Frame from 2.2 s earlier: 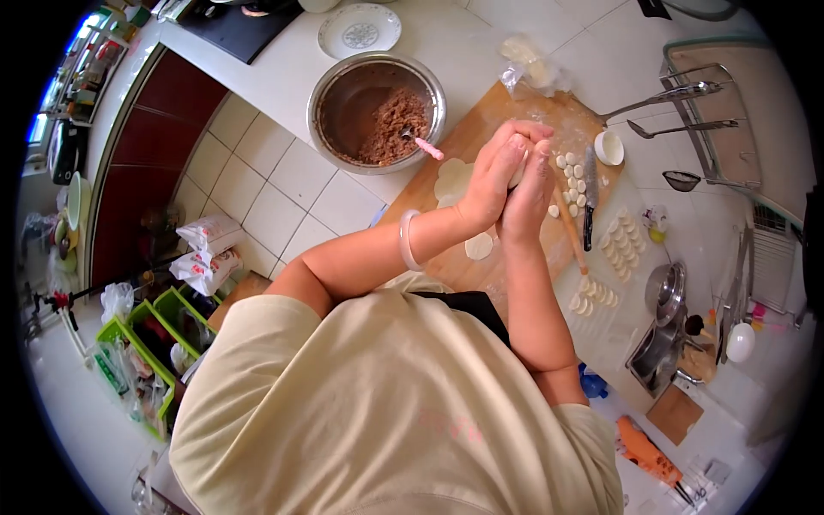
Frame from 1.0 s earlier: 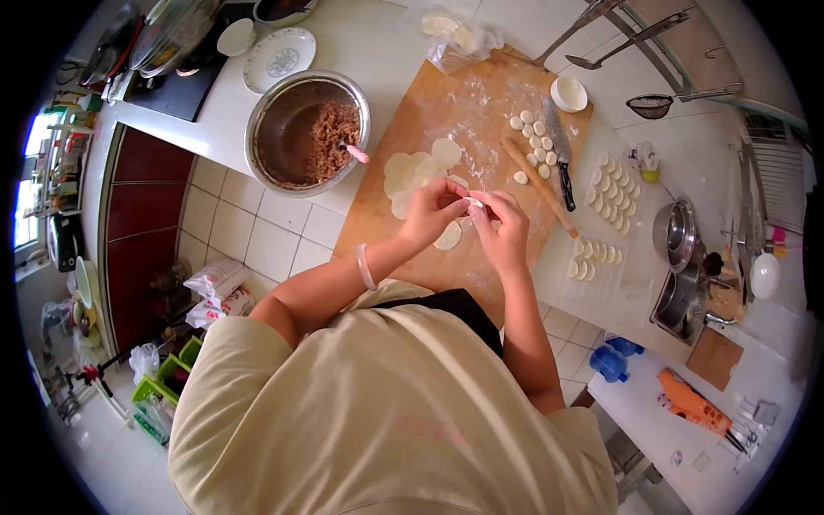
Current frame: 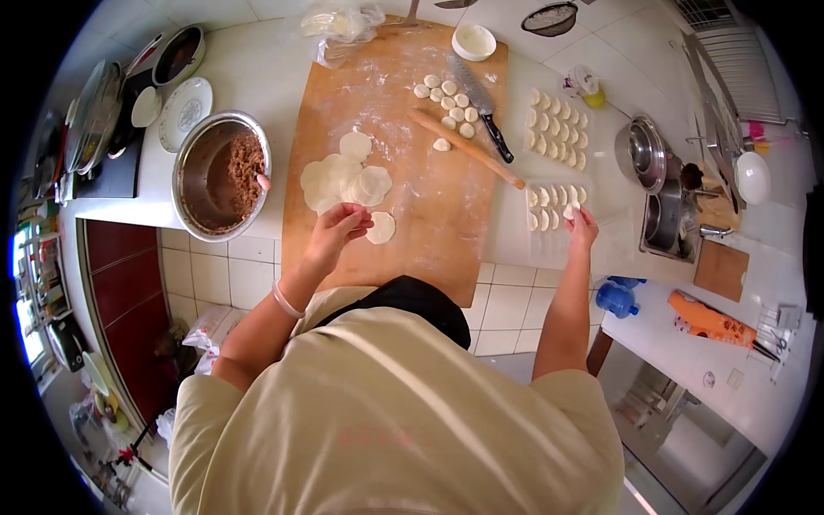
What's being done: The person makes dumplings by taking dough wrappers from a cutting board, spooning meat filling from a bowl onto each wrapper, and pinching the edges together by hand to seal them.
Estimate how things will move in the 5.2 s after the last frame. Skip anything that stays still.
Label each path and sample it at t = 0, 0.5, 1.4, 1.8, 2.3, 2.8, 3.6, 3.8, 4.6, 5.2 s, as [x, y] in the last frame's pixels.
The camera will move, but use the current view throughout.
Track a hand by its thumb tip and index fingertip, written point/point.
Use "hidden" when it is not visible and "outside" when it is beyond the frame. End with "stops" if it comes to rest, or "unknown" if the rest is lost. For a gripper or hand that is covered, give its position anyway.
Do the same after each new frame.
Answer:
folded dumpling: [570, 210] [565, 214] [549, 228] [549, 228] [549, 228] [549, 228] hidden hidden hidden hidden
pink-handled metal spoon: [260, 179] [260, 179] [260, 179] [260, 179] [260, 179] [260, 179] [210, 163] [195, 160] [193, 202] [244, 192]
round dough wrapper: hidden hidden hidden [363, 196] [386, 192] [285, 215] [179, 231] [174, 244] [180, 238] [179, 238]
left hand: [358, 212]/[363, 213] [340, 219]/[346, 218] [313, 237]/[319, 236] [333, 217]/[335, 210] [338, 221]/[341, 220] [259, 212]/[296, 194] [165, 234]/[170, 219] [162, 249]/[165, 234] [166, 244]/[172, 228] [165, 244]/[171, 228]
right hand: [576, 206]/[575, 204] [567, 217]/[569, 214] [377, 179]/[368, 172] [371, 192]/[368, 183] [409, 191]/[404, 182] [294, 210]/[293, 202] [213, 165]/[215, 160] [195, 162]/[196, 159] [188, 195]/[190, 196] [234, 189]/[235, 193]

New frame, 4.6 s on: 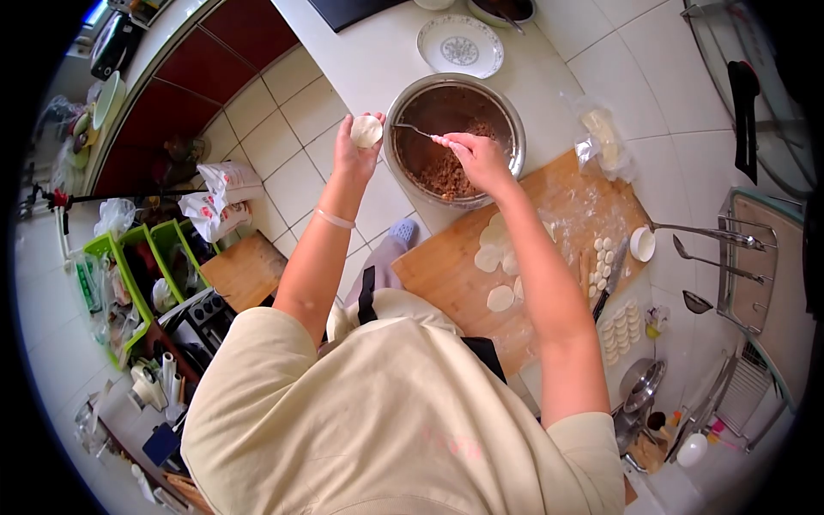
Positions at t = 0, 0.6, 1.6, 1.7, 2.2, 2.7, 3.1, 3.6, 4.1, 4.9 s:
pink-handled metal spoon: [431, 136] [474, 187] [464, 175] [464, 143] [434, 135] [438, 129] [453, 160] [431, 159] [444, 177] [439, 173]
right hand: [454, 139]/[445, 136] [487, 187]/[477, 184] [470, 170]/[465, 167] [475, 154]/[470, 151] [455, 132]/[449, 130] [449, 131]/[450, 130] [457, 158]/[458, 161] [445, 161]/[451, 162] [453, 176]/[457, 177] [459, 181]/[460, 186]

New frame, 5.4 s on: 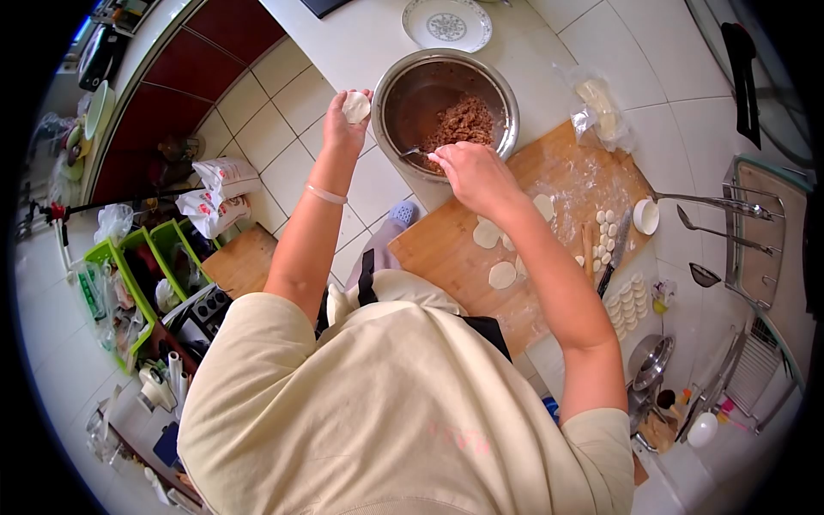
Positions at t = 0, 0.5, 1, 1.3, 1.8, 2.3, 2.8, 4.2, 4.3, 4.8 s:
pink-handled metal spoon: [429, 156] [469, 174] [489, 158] [488, 171] [506, 107] [517, 119] [441, 74] [446, 78] [448, 76] [475, 106]
right hand: [440, 156]/[448, 164] [493, 185]/[482, 178] [518, 175]/[501, 161] [516, 184]/[497, 171] [518, 114]/[518, 115] [525, 129]/[530, 136] [467, 85]/[452, 75] [470, 99]/[455, 85] [467, 96]/[452, 81] [484, 112]/[480, 105]

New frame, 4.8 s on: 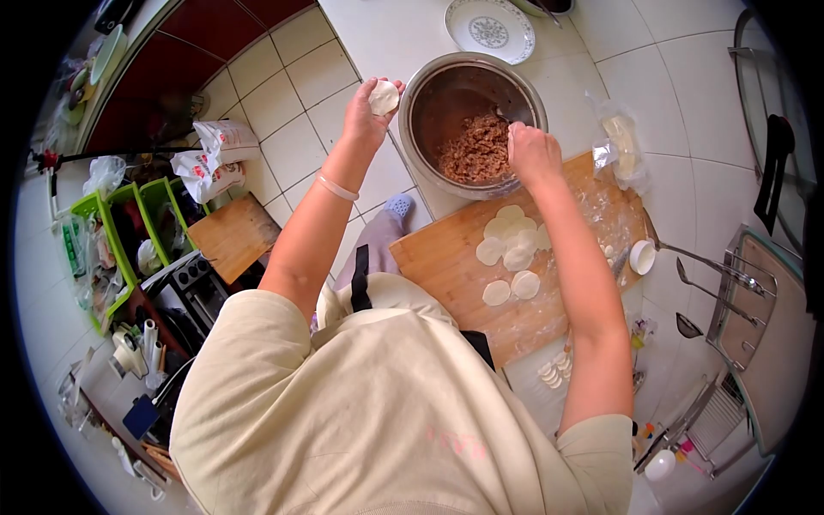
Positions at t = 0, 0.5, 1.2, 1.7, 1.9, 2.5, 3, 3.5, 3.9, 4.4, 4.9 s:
pink-handled metal spoon: [509, 125] [486, 101] [506, 113] [514, 135] [524, 149] [505, 139] [485, 115] [454, 146] [480, 153] [466, 120] [472, 108]
round dough wrapper: [384, 98] [385, 97] [389, 95] [389, 94] [383, 98] [385, 108] [387, 117] stops
right hand: [517, 133]/[513, 125] [493, 119]/[490, 110] [515, 126]/[512, 121] [521, 138]/[521, 140] [529, 151]/[530, 154] [512, 147]/[512, 146] [492, 123]/[496, 128] [467, 156]/[463, 149] [495, 165]/[491, 154] [486, 127]/[482, 121] [496, 123]/[489, 114]

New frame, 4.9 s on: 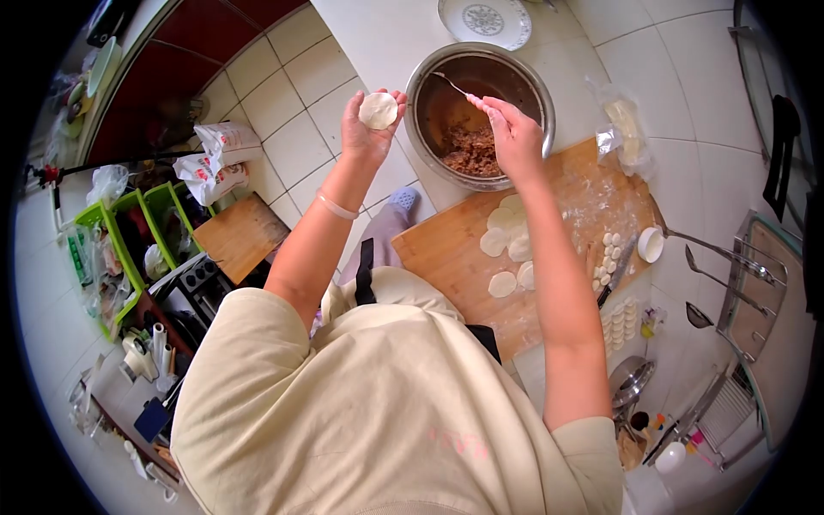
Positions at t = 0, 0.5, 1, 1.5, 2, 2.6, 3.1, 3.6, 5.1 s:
pink-handled metal spoon: [467, 97] [450, 112] [517, 148] [504, 162] [504, 137] [477, 142] [457, 135] [524, 130] [493, 182]
right hand: [492, 110]/[485, 102] [480, 123]/[472, 115] [532, 162]/[521, 156] [518, 174]/[512, 162] [515, 146]/[509, 139] [488, 150]/[487, 145] [472, 146]/[468, 137] [532, 140]/[529, 134] [521, 195]/[512, 187]

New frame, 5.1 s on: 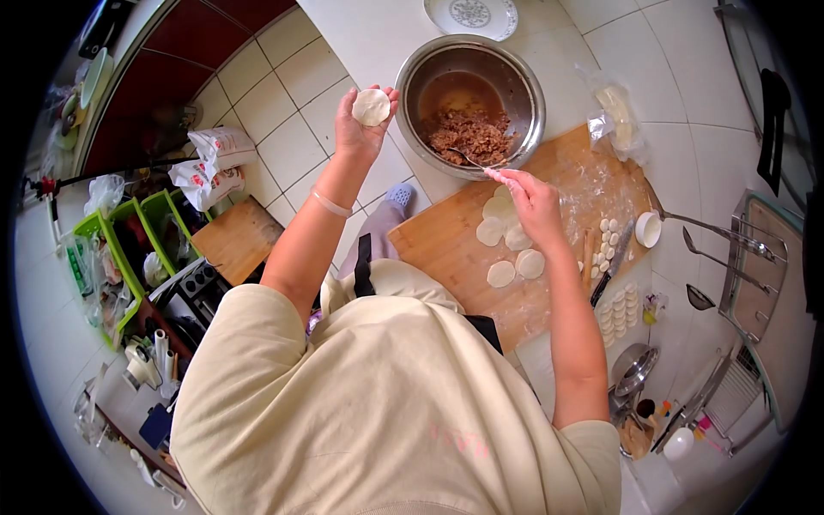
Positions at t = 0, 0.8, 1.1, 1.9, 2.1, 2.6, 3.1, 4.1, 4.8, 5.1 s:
pink-handled metal spoon: [485, 169] [515, 160] [515, 167] [526, 182] [535, 179] [517, 176] [526, 169] [520, 183] [523, 166] [518, 167]
round dough wrapper: hidden [416, 111] [471, 132] [486, 143] [481, 132] [474, 123] [477, 121] [466, 116] [478, 127] [477, 129]
right hand: [514, 181]/[505, 173] [541, 180]/[530, 177] [537, 198]/[529, 182] [543, 220]/[542, 199] [551, 213]/[551, 195] [534, 212]/[530, 188] [556, 202]/[548, 187] [534, 221]/[531, 200] [546, 199]/[543, 184] [543, 198]/[537, 185]

